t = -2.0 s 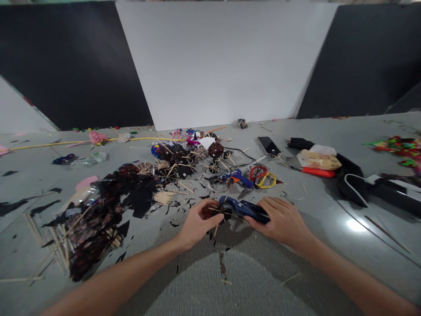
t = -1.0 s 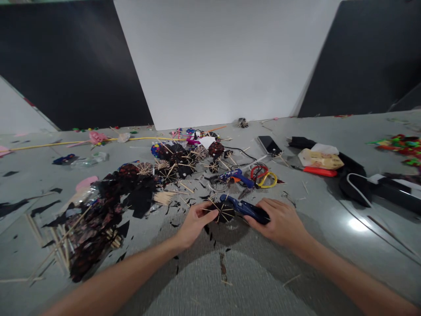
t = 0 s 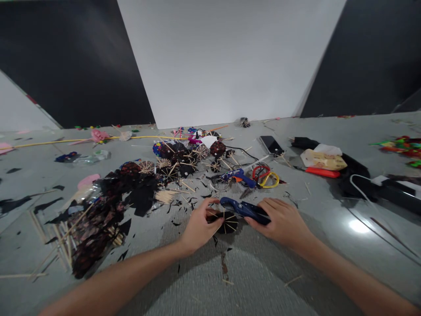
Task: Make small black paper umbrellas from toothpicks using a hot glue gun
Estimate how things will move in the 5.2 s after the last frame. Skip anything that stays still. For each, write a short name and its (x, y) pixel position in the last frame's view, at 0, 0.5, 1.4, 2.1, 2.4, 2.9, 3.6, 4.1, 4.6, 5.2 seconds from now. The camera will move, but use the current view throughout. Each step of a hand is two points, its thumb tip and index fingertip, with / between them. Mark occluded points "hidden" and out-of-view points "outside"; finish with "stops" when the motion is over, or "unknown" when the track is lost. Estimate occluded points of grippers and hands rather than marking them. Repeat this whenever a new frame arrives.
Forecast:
small black paper umbrella with toothpick ribs: (226, 222) (225, 224) (224, 223) (226, 225) (228, 231) (229, 229) (234, 224) (234, 223) (240, 224) (233, 228)
dark blue cutting pliers: (245, 210) (245, 211) (243, 215) (247, 205) (243, 211) (246, 210) (269, 206) (272, 208) (275, 209) (268, 212)
left hand: (224, 218)/(220, 203) (224, 219)/(219, 204) (224, 216)/(216, 201) (226, 220)/(219, 204) (230, 227)/(224, 210) (234, 229)/(225, 210) (231, 227)/(230, 218) (233, 225)/(233, 227) (245, 242)/(244, 238) (239, 228)/(238, 228)
right hand: (248, 215)/(260, 214) (248, 217)/(258, 213) (246, 222)/(258, 219) (246, 212)/(256, 218) (238, 224)/(243, 222) (235, 220)/(240, 217) (243, 215)/(250, 211) (243, 216)/(252, 213) (247, 213)/(254, 212) (243, 219)/(248, 214)

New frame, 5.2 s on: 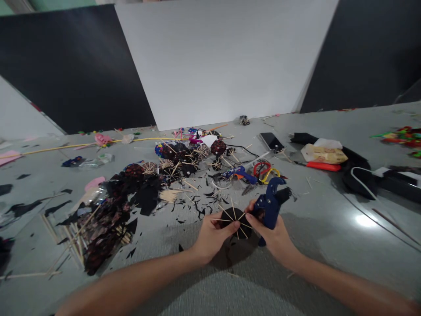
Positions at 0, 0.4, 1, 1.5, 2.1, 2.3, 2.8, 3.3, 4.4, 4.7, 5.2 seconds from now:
small black paper umbrella with toothpick ribs: (236, 223) (235, 224) (234, 224) (212, 199) (213, 202) (211, 199) (205, 193) (205, 192) (205, 194) stops
dark blue cutting pliers: (269, 205) (268, 207) (265, 204) (259, 207) (269, 227) stops
blue hot glue gun: (242, 175) (242, 175) (242, 175) (242, 175) (242, 175) (238, 172) (241, 164) (247, 161) (236, 168) (236, 168) (249, 160)
left hand: (241, 222)/(240, 222) (241, 222)/(241, 221) (239, 222)/(237, 220) (216, 197)/(214, 201) (218, 198)/(215, 203) (216, 196)/(213, 201) (209, 190)/(206, 194) (210, 189)/(207, 193) (213, 196)/(213, 193) (213, 196)/(214, 190) (213, 194)/(212, 187)
right hand: (245, 213)/(250, 209) (245, 215)/(249, 212) (244, 212)/(247, 209) (259, 215)/(260, 202) (237, 178)/(248, 175) (236, 178)/(245, 175) (240, 178)/(246, 169) (242, 171)/(247, 171) (237, 181)/(239, 176) (236, 181)/(239, 178) (246, 172)/(249, 171)

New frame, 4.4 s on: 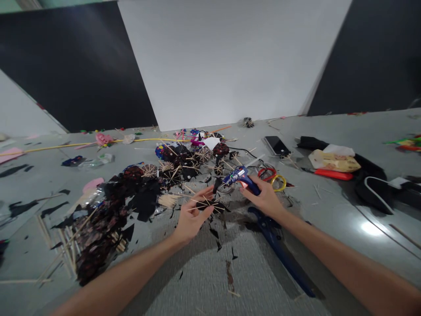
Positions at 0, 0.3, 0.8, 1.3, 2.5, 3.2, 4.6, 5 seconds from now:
blue hot glue gun: (240, 176) (240, 176) (254, 168) (256, 167) (237, 179) stops
right hand: (240, 189)/(242, 183) (239, 189)/(242, 184) (250, 179)/(253, 178) (250, 177)/(254, 178) (238, 193)/(242, 184) stops

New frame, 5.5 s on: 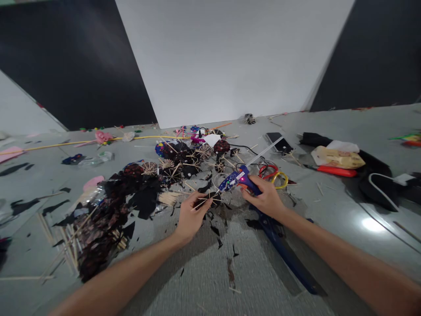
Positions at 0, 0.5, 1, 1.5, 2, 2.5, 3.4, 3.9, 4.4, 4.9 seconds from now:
left hand: (212, 199)/(209, 200) (212, 199)/(209, 200) (211, 198)/(209, 200) (211, 198)/(209, 200) (211, 198)/(209, 200) (210, 196)/(208, 196) (206, 195)/(201, 201) (210, 196)/(203, 206) stops

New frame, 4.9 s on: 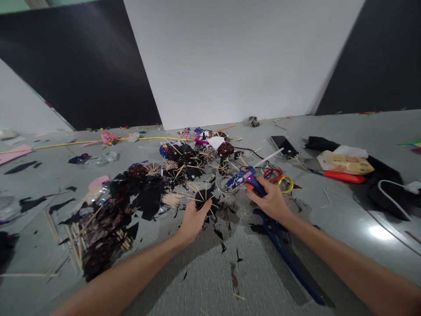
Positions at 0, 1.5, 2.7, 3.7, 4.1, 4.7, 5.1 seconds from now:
small black paper umbrella with toothpick ribs: (205, 201) (208, 202) (210, 201) (219, 217) stops
dark blue cutting pliers: (281, 244) (281, 244) (286, 242) (257, 226) stops
left hand: (214, 198)/(207, 207) (215, 199)/(212, 202) (218, 200)/(212, 202) (228, 216)/(222, 225) (227, 217)/(223, 224) (228, 217)/(225, 221) (228, 216)/(225, 221)
right hand: (247, 190)/(249, 186) (248, 185)/(251, 182) (284, 252)/(288, 228) (259, 235)/(260, 216) (259, 237)/(259, 220) (257, 240)/(258, 226) (261, 234)/(258, 223)

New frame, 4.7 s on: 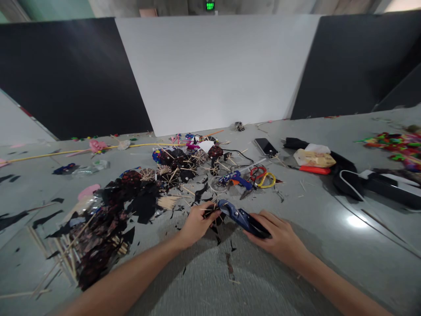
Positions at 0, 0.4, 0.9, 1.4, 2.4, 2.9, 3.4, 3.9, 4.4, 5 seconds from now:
dark blue cutting pliers: (243, 219) (244, 216) (246, 215) (248, 209) (242, 220) (242, 218) (246, 216) (240, 221) (236, 224) (239, 220)
left hand: (221, 211)/(219, 215) (220, 210)/(219, 215) (221, 211)/(217, 219) (221, 210)/(218, 217) (219, 216)/(219, 220) (220, 216)/(219, 220) (222, 215)/(221, 219) (218, 220)/(220, 224) (219, 224)/(222, 226) (218, 217)/(221, 217)
right hand: (248, 229)/(247, 217) (250, 223)/(248, 214) (253, 220)/(250, 215) (250, 220)/(253, 207) (247, 230)/(246, 213) (250, 226)/(248, 216) (253, 222)/(249, 216) (248, 231)/(248, 208) (243, 233)/(242, 212) (246, 230)/(246, 212)

